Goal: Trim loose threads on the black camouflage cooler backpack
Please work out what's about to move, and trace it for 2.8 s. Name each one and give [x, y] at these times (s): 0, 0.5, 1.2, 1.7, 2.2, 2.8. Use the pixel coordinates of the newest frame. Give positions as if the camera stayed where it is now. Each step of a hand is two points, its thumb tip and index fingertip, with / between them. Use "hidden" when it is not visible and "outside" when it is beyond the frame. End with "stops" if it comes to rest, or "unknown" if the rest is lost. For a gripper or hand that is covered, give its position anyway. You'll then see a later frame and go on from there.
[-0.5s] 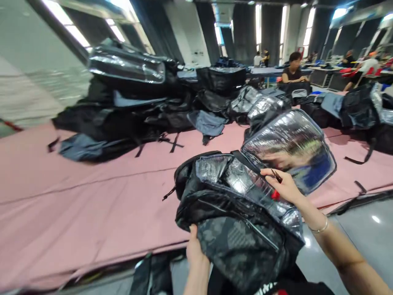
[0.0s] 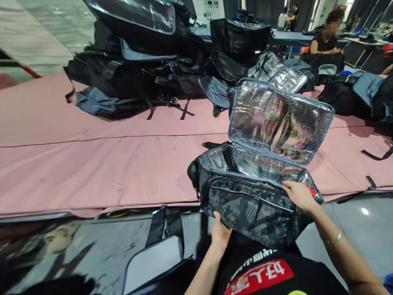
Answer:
black camouflage cooler backpack: [258, 188] [259, 187] [253, 180] [259, 180] [283, 184] [284, 175]
red thread snips: [307, 191] [304, 200] hidden hidden [341, 178] [299, 181]
left hand: [218, 211]/[228, 208] [228, 209]/[227, 221] [260, 208]/[256, 212] [191, 188]/[193, 188] [225, 200]/[227, 203] [235, 182]/[238, 183]
right hand: [284, 186]/[281, 185] [292, 197]/[286, 195] [301, 195]/[298, 193] [302, 192]/[301, 194] [333, 177]/[333, 177] [293, 185]/[299, 174]

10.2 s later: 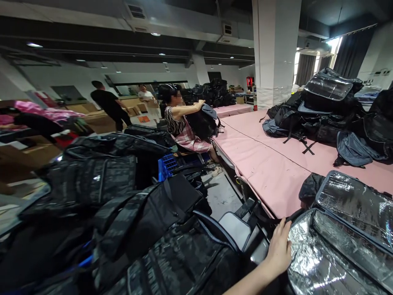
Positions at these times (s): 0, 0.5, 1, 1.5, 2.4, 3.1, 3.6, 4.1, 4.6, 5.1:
black camouflage cooler backpack: [341, 242] [347, 248] [379, 286] [368, 273] [359, 271] [359, 265] [354, 267] [376, 281] [367, 269] [367, 268]
left hand: [290, 246]/[290, 222] [291, 250]/[295, 229] [293, 256]/[298, 236] outside outside outside outside outside outside outside

